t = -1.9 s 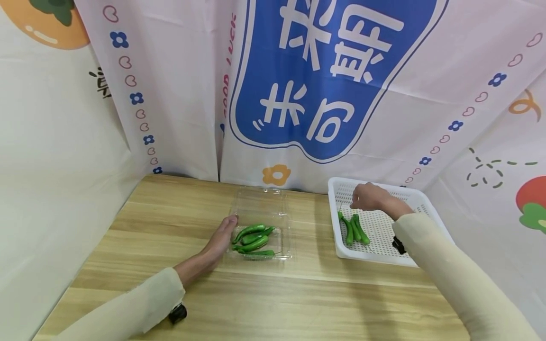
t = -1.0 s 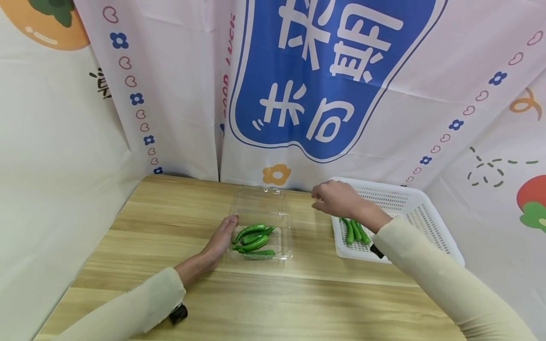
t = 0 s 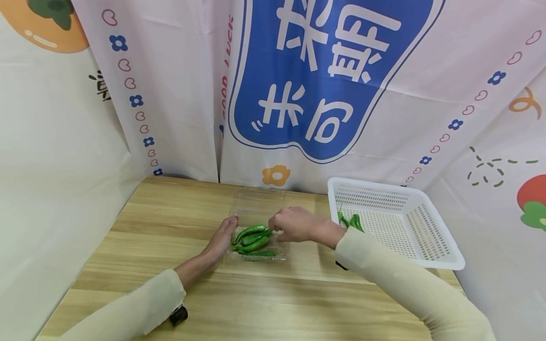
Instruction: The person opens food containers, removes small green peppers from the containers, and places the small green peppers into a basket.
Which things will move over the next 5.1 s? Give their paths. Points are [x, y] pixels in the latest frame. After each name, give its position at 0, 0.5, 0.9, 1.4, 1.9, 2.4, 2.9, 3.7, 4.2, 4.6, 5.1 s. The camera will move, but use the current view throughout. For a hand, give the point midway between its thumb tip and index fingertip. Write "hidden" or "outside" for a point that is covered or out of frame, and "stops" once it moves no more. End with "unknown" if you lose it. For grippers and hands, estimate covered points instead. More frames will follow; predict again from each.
small green pepper: [262, 254] [262, 254] [262, 254] [257, 253] [257, 253] [257, 253] [261, 243] [274, 222] [287, 213] [299, 205] [320, 196]
right hand: [268, 237] [262, 246] [263, 249] [261, 251] [260, 252] [261, 251] [268, 240] [280, 226] [289, 218] [300, 213] [318, 204]

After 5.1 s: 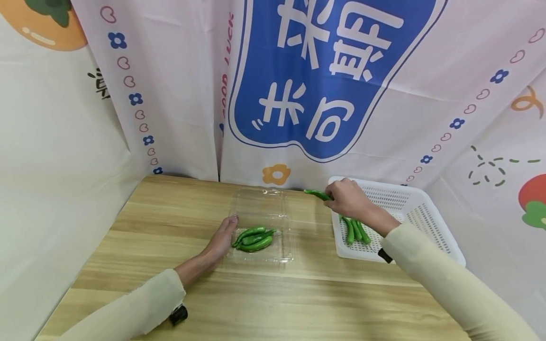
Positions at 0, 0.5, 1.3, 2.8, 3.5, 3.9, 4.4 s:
small green pepper: [321, 195] [342, 190] [367, 195] [375, 223] [374, 229] [373, 233] [373, 234]
right hand: [319, 204] [341, 200] [363, 204] [373, 224] unknown

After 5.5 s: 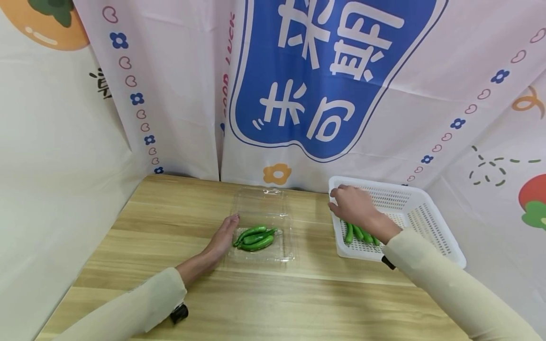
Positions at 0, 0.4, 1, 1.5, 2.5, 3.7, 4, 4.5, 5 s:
right hand: [323, 201] [310, 207] [288, 220] [265, 234] [252, 247] [253, 250] [255, 247] [256, 246] [258, 244]

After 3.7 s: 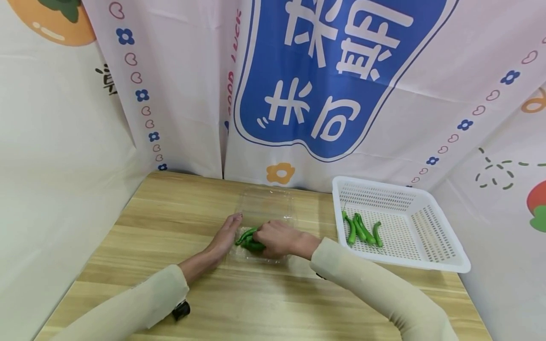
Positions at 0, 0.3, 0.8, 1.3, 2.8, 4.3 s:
small green pepper: [257, 246] [257, 243] [259, 241] [262, 237] [303, 204] [372, 183]
right hand: [255, 248] [257, 246] [258, 244] [260, 242] [301, 211] [363, 189]

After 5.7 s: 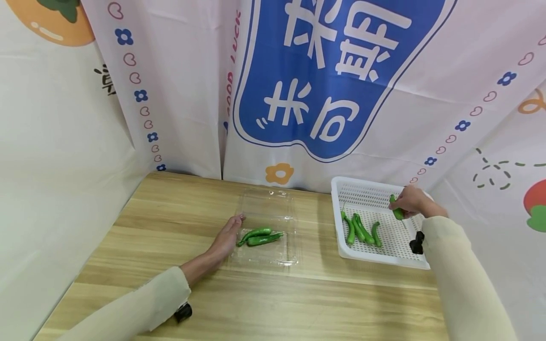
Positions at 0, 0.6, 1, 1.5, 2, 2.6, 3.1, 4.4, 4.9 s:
small green pepper: [397, 208] [392, 220] [387, 227] stops
right hand: [385, 210] [381, 219] [376, 226] [374, 227] [377, 225] [373, 211] [364, 206] [317, 194] [293, 205]

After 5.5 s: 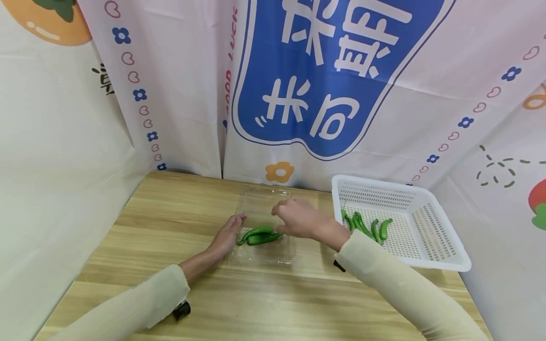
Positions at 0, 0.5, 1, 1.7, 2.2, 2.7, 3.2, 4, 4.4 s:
small green pepper: [262, 239] [262, 239] [256, 241] [255, 245] [255, 243] [256, 238] [266, 229] [286, 211] [305, 204]
right hand: [267, 222] [260, 237] [254, 243] [253, 243] [254, 244] [257, 243] [266, 236] [283, 215] [302, 209]

